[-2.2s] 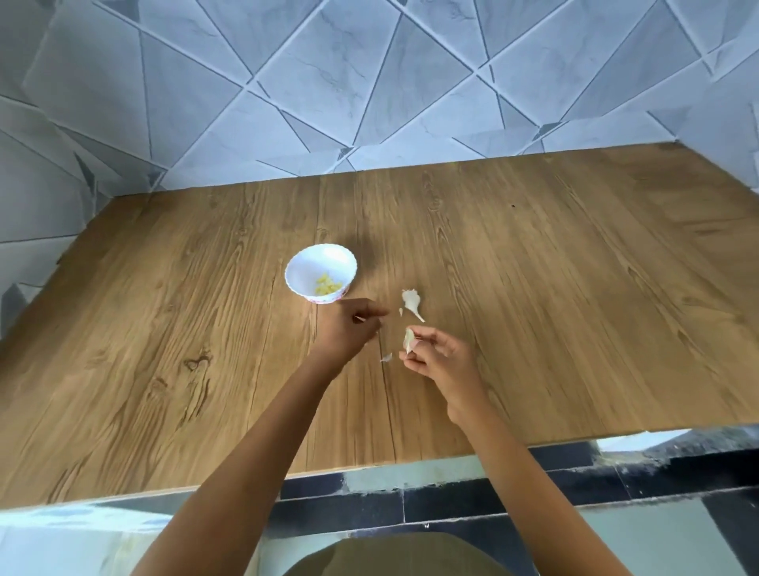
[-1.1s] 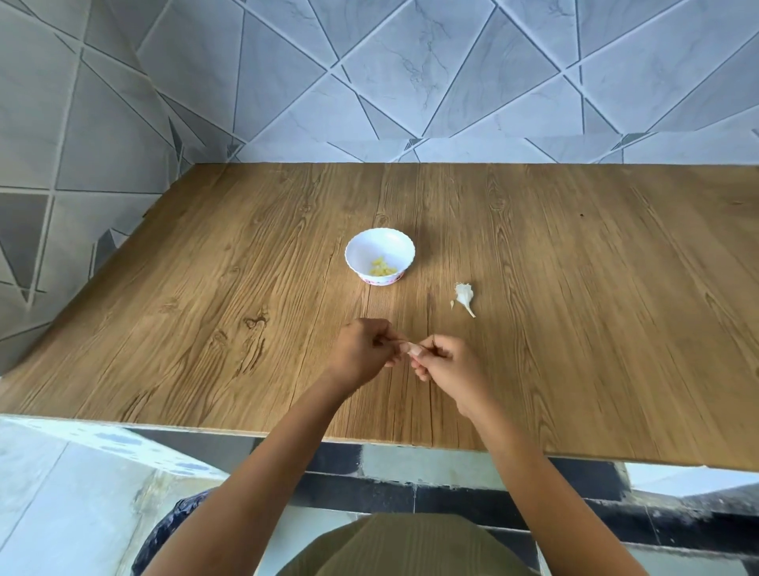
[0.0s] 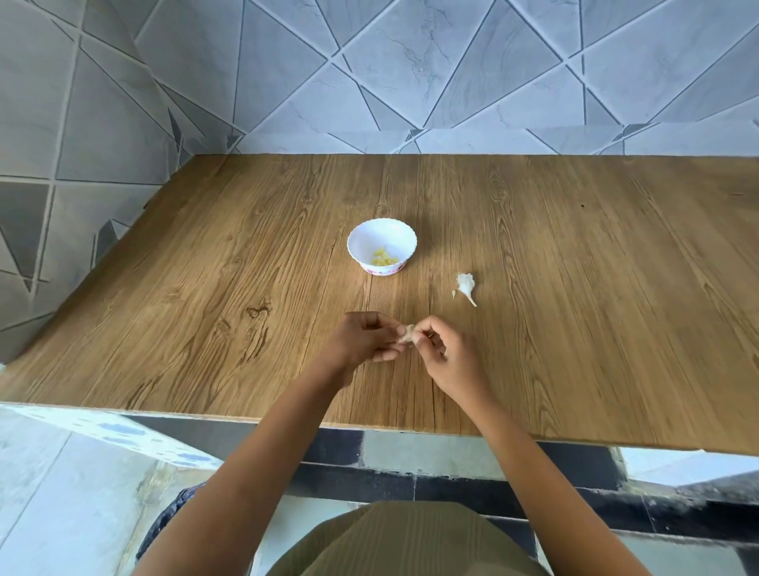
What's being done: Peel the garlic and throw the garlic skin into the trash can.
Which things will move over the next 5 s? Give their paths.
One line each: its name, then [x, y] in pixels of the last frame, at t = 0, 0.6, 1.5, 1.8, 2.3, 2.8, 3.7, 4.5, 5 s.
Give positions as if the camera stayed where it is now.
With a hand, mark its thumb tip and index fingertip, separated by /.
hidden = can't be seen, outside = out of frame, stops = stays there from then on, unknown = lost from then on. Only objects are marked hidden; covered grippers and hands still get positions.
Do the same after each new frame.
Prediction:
large garlic clove: [407, 334] [403, 321] [411, 330] [413, 325] [415, 323] [417, 323] [411, 328] [347, 298] [341, 305]
papery white garlic skin: [404, 337] [400, 341] [408, 355] stops
left hand: [405, 331]/[405, 330] [400, 324]/[399, 322] [389, 312]/[388, 333] [393, 317]/[400, 311] [385, 328]/[408, 320] [402, 325]/[410, 322] [400, 321]/[404, 328] [344, 300]/[340, 299] [349, 330]/[373, 317]
right hand: [413, 334]/[413, 340] [401, 339]/[412, 332] [414, 339]/[414, 324] [418, 332]/[419, 323] [421, 328]/[420, 326] [422, 325]/[419, 326] [419, 329]/[414, 331] [439, 349]/[455, 320] [440, 351]/[457, 326]

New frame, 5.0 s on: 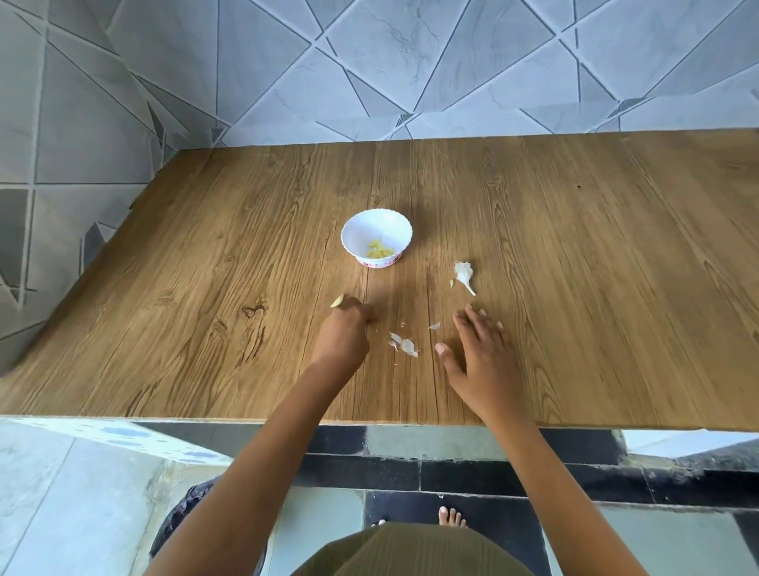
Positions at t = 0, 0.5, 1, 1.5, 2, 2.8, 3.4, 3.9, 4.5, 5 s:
papery white garlic skin: [406, 346] [406, 346] [406, 346] [411, 353] [454, 337] [457, 336] [463, 339] [455, 338] stops
left hand: [347, 325]/[371, 311] [413, 329]/[445, 315] [382, 333]/[403, 315] [405, 349]/[413, 351] [444, 325]/[454, 326] [350, 325]/[373, 305] [378, 348]/[418, 342] [398, 343]/[401, 339] [389, 327]/[397, 330] [403, 355]/[406, 351]
right hand: [440, 342]/[457, 316] [455, 346]/[464, 318] [457, 346]/[464, 317] [474, 317]/[460, 298] [452, 318]/[466, 319] [457, 312]/[441, 304] [464, 317]/[450, 307] [455, 315]/[440, 306] [455, 317]/[438, 309] [451, 319]/[435, 310]

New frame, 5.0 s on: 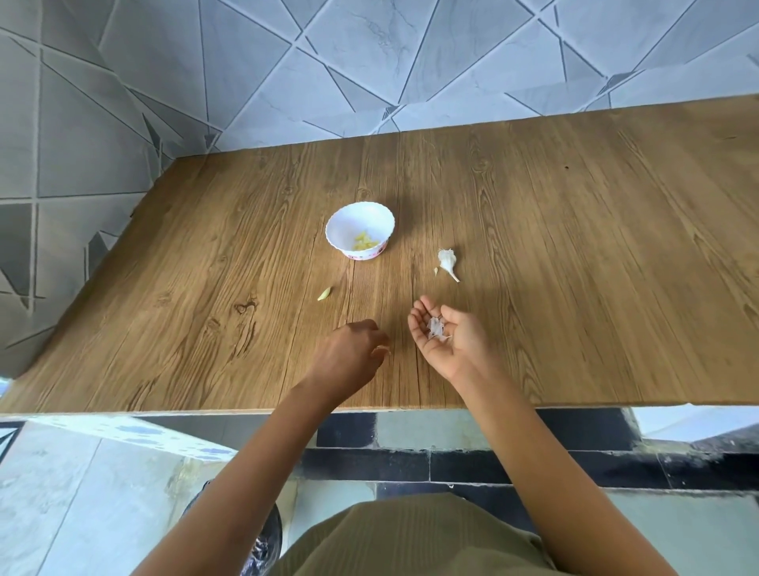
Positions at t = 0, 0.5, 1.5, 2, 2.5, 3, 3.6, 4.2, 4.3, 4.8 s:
papery white garlic skin: [438, 329] [438, 328] [410, 329] [326, 355] [146, 518] [177, 525] [223, 514] hidden hidden hidden
left hand: [386, 343]/[391, 339] [389, 326]/[388, 327] [379, 304]/[386, 300] [254, 383]/[253, 371] outside [143, 560]/[145, 547] [199, 531]/[197, 520] [221, 539]/[220, 535] [210, 542]/[208, 539] [122, 561]/[110, 551]
right hand: [432, 306]/[414, 297] [433, 306]/[415, 298] [407, 305]/[388, 297] [314, 333]/[289, 339] [131, 507]/[99, 531] [170, 517]/[158, 535] [218, 508]/[222, 531] [204, 506]/[210, 514] [213, 509]/[221, 509] [151, 531]/[153, 506]

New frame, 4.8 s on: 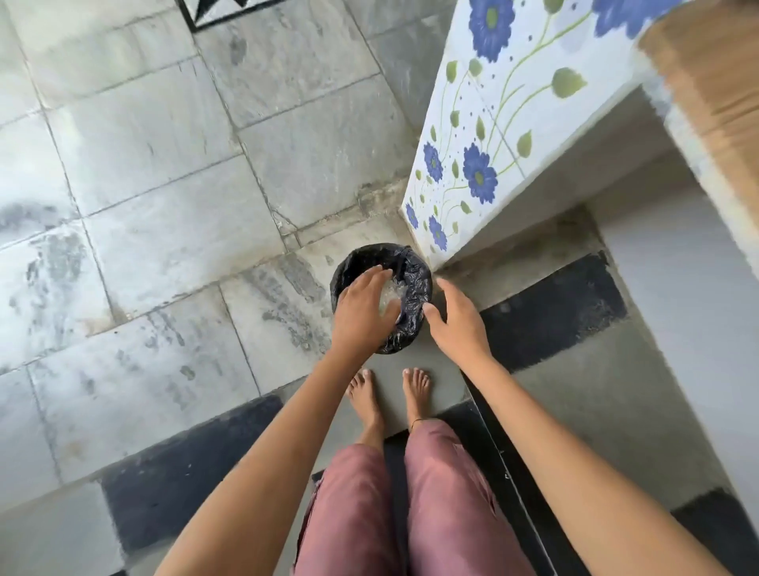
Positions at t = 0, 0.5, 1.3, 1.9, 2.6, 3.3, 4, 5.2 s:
left hand: [395, 296]/[389, 266] outside outside outside outside outside outside outside
right hand: [427, 301]/[439, 275] outside outside outside outside outside outside outside

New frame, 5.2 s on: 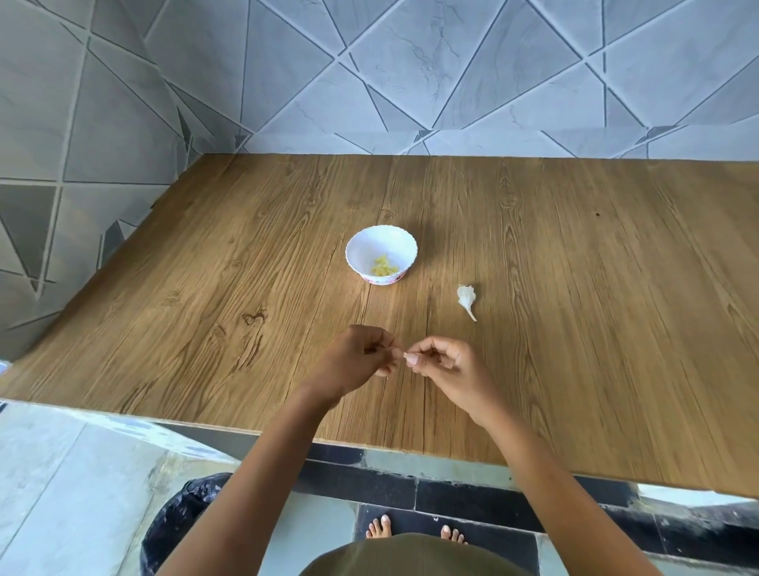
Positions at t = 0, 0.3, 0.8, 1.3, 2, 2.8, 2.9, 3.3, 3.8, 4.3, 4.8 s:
tiny garlic clove: [402, 355] [400, 353] [399, 355] [403, 344] [401, 342] [412, 392] [412, 392] [412, 392] [413, 368] [414, 342] [409, 346]
left hand: [397, 352]/[402, 356] [399, 351]/[399, 354] [397, 351]/[400, 359] [395, 342]/[399, 348] [393, 335]/[394, 340] [379, 350]/[394, 352] [372, 351]/[391, 352] [406, 381]/[413, 378] [405, 358]/[408, 364] [411, 337]/[417, 343] [405, 341]/[408, 352]
right hand: [405, 359]/[403, 359] [401, 359]/[401, 357] [401, 356]/[399, 358] [404, 348]/[401, 348] [404, 341]/[399, 349] [422, 340]/[411, 337] [426, 341]/[414, 338] [434, 350]/[424, 347] [427, 362]/[421, 355] [420, 344]/[418, 341] [414, 351]/[411, 348]

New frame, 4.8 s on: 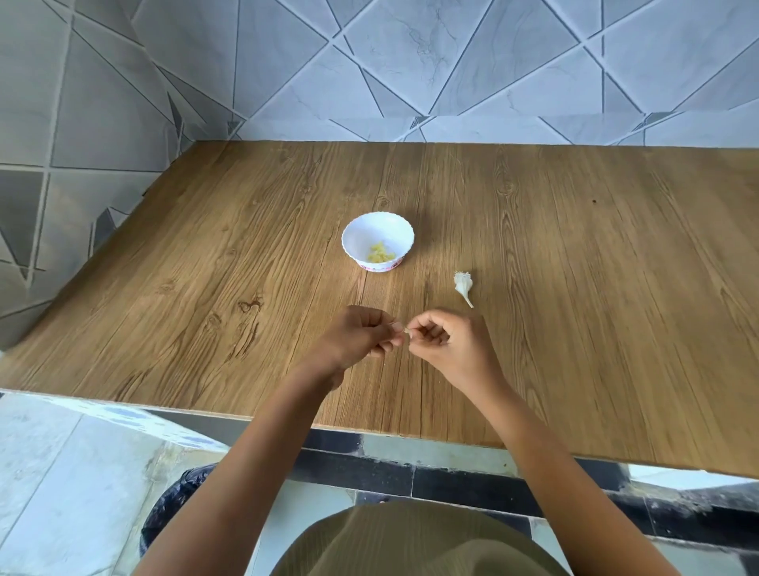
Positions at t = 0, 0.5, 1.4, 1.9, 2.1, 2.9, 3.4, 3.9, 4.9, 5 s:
tiny garlic clove: [406, 331] [405, 327] [397, 324] [398, 324] [400, 323] [385, 325] [387, 325] [388, 326] [353, 306] hidden
left hand: [401, 326]/[404, 337] [401, 324]/[406, 334] [390, 321]/[391, 321] [393, 323]/[399, 321] [397, 323]/[400, 320] [379, 325]/[384, 322] [382, 320]/[387, 329] [384, 320]/[385, 333] [350, 306]/[350, 305] [347, 306]/[349, 304]
right hand: [411, 336]/[408, 333] [408, 329]/[405, 330] [396, 331]/[396, 327] [402, 327]/[399, 330] [405, 324]/[401, 329] [406, 326]/[395, 331] [391, 330]/[391, 321] [392, 328]/[392, 327] [422, 346]/[422, 325] [427, 353]/[427, 333]

